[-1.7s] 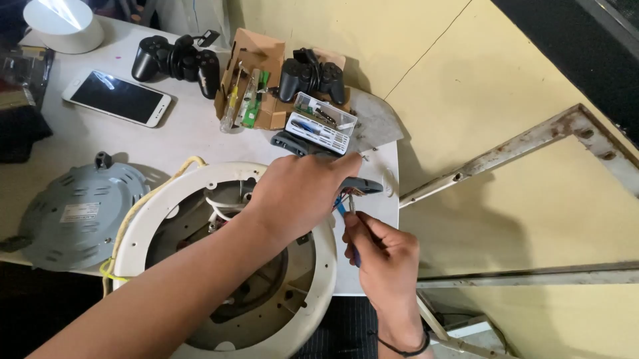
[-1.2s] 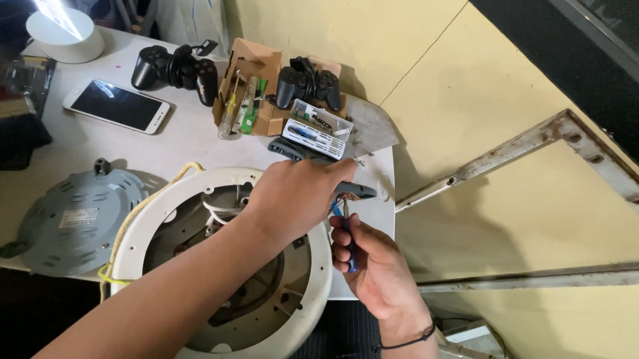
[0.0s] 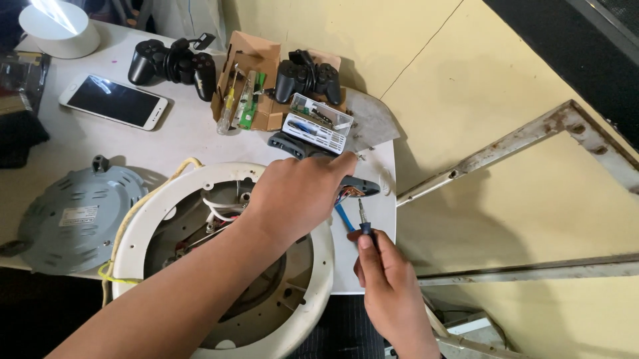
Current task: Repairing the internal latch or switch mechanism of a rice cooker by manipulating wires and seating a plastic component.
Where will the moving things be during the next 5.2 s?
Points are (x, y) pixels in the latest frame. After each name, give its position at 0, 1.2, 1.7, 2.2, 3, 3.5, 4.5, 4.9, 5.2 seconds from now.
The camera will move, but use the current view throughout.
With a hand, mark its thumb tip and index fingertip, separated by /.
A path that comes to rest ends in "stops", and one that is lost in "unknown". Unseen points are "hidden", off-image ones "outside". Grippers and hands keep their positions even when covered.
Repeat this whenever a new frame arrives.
dark blue-handled screwdriver: (366, 229) (355, 225) (353, 223) (350, 225) (350, 216) (357, 219) (350, 215) (350, 223) (353, 219)
left hand: (320, 181)/(337, 174) (318, 183)/(337, 173) (319, 180)/(338, 171) (315, 183)/(335, 174) (323, 180)/(337, 171) (331, 182)/(348, 163) (343, 180)/(331, 171) (347, 181)/(336, 177) (350, 179)/(337, 173)
right hand: (367, 239)/(348, 246) (354, 229)/(344, 253) (355, 229)/(340, 252) (340, 230)/(338, 239) (358, 206)/(339, 231) (346, 215)/(336, 211) (353, 204)/(339, 233) (354, 211)/(339, 219) (342, 217)/(344, 219)

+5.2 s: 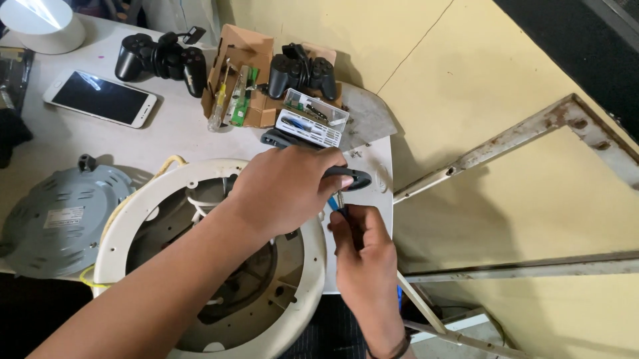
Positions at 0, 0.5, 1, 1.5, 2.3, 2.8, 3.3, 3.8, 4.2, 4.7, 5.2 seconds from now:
grey plastic switch panel: (347, 177) (345, 176) (346, 174) (347, 174) (344, 171) (346, 171) (346, 172) (345, 170) (346, 171) (345, 168) (342, 165)
dark blue-handled screwdriver: (348, 219) (344, 212) (343, 207) (345, 220) (338, 202) (347, 203) (347, 213) (343, 201) (344, 205) (348, 214) (344, 198)
left hand: (344, 178)/(332, 172) (338, 177)/(314, 182) (337, 177)/(316, 180) (340, 169)/(319, 170) (336, 174)/(318, 170) (338, 171)/(324, 165) (339, 170)/(325, 167) (337, 171)/(321, 167) (335, 171)/(319, 176) (335, 167)/(323, 160) (334, 164)/(320, 160)
right hand: (336, 217)/(339, 219) (339, 210)/(332, 226) (348, 196)/(336, 211) (338, 210)/(327, 209) (343, 196)/(340, 233) (355, 194)/(353, 216) (350, 206)/(340, 209) (347, 205)/(337, 208) (349, 192)/(339, 211) (341, 208)/(324, 207) (339, 199)/(339, 211)

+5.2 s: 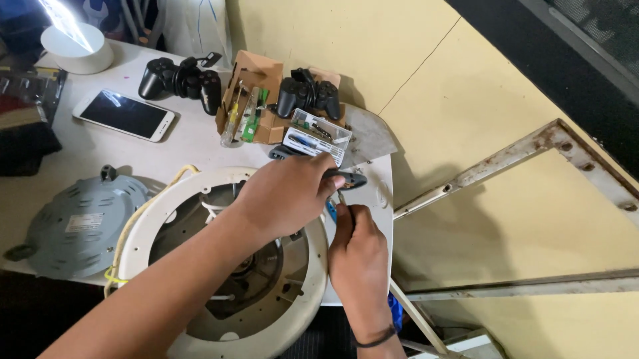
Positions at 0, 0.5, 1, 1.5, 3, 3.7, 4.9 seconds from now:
white rice cooker body: (224, 265) (224, 265) (224, 265) (224, 265) (224, 265) (224, 265) (234, 246)
grey plastic switch panel: (344, 179) (345, 179) (349, 183) (350, 180) (351, 184) (355, 187) (342, 199)
dark blue-handled screwdriver: (346, 209) (341, 207) (347, 216) (350, 214) (344, 259) (336, 255) (336, 255)
left hand: (338, 178)/(325, 175) (335, 180)/(320, 187) (340, 181)/(335, 179) (343, 180)/(333, 177) (339, 176)/(332, 174) (343, 180)/(337, 178) (334, 258)/(343, 159)
right hand: (341, 211)/(342, 223) (345, 199)/(337, 223) (344, 223)/(360, 233) (346, 216)/(347, 208) (333, 251)/(340, 231) (360, 206)/(362, 185) (335, 226)/(337, 180)

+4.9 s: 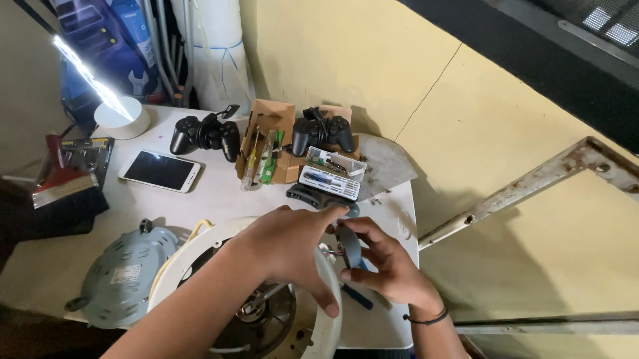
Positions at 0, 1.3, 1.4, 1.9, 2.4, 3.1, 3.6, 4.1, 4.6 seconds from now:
white rice cooker body: (246, 299) (248, 294) (245, 297) (240, 309) (231, 310) (218, 308) (216, 307) stops
grey plastic switch panel: (348, 245) (357, 257) (359, 257) (352, 262) (353, 265) (339, 276) (345, 277) (333, 278) (338, 280)
left hand: (335, 317)/(347, 205) (325, 318)/(332, 236) (331, 326)/(321, 241) (302, 340)/(304, 341) outside/(275, 358) (250, 352)/outside (241, 355)/(256, 354) outside/(261, 351) (262, 343)/(264, 317)
right hand: (344, 274)/(342, 227) (350, 288)/(345, 241) (350, 288)/(346, 238) (350, 292)/(339, 244) (364, 288)/(346, 248) (324, 309)/(324, 256) (335, 310)/(332, 258) (324, 312)/(326, 251) (330, 315)/(331, 256)

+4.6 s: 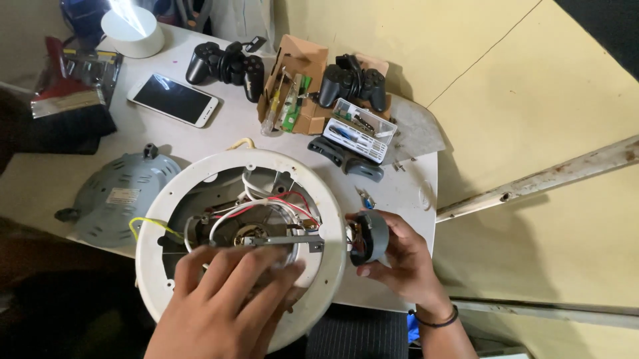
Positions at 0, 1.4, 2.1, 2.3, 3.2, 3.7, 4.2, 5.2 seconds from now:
grey plastic switch panel: (369, 238) (345, 239) (357, 243) (358, 242) (355, 248) (353, 251) (368, 245) (386, 250)
left hand: (294, 289)/(299, 264) (311, 236)/(297, 234) (372, 275)/(375, 219) (363, 273)/(375, 216) (366, 278)/(373, 233) (360, 281)/(374, 228) (361, 276)/(382, 220) (332, 248)/(368, 221)
right hand: (356, 272)/(365, 213) (349, 265)/(358, 224) (361, 260)/(366, 232) (364, 258)/(359, 237) (366, 249)/(354, 227) (368, 246)/(341, 226) (374, 269)/(381, 211) (375, 265)/(385, 220)

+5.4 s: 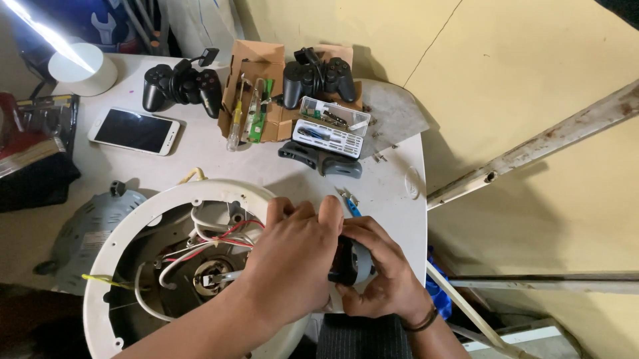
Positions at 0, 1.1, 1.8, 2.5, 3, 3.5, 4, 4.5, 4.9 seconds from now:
white rice cooker body: (198, 279) (198, 279) (198, 279) (198, 279) (198, 279) (198, 279) (195, 293) (202, 292) (202, 290)
grey plastic switch panel: (350, 261) (341, 267) (347, 274) (342, 272) (312, 259) (337, 264) (322, 281) (325, 275) (325, 273)
left hand: (306, 274)/(329, 234) (327, 251)/(323, 243) (357, 243)/(333, 227) (311, 252)/(309, 249) (269, 282)/(278, 266) (269, 287)/(277, 270) (237, 272)/(245, 279) (236, 271)/(239, 284) (250, 274)/(246, 274)
right hand: (341, 282)/(340, 230) (340, 290)/(352, 231) (347, 295)/(366, 235) (340, 308)/(344, 239) (320, 291)/(309, 223) (332, 296)/(340, 233) (318, 314)/(324, 245) (321, 309)/(330, 240) (322, 308)/(339, 243)

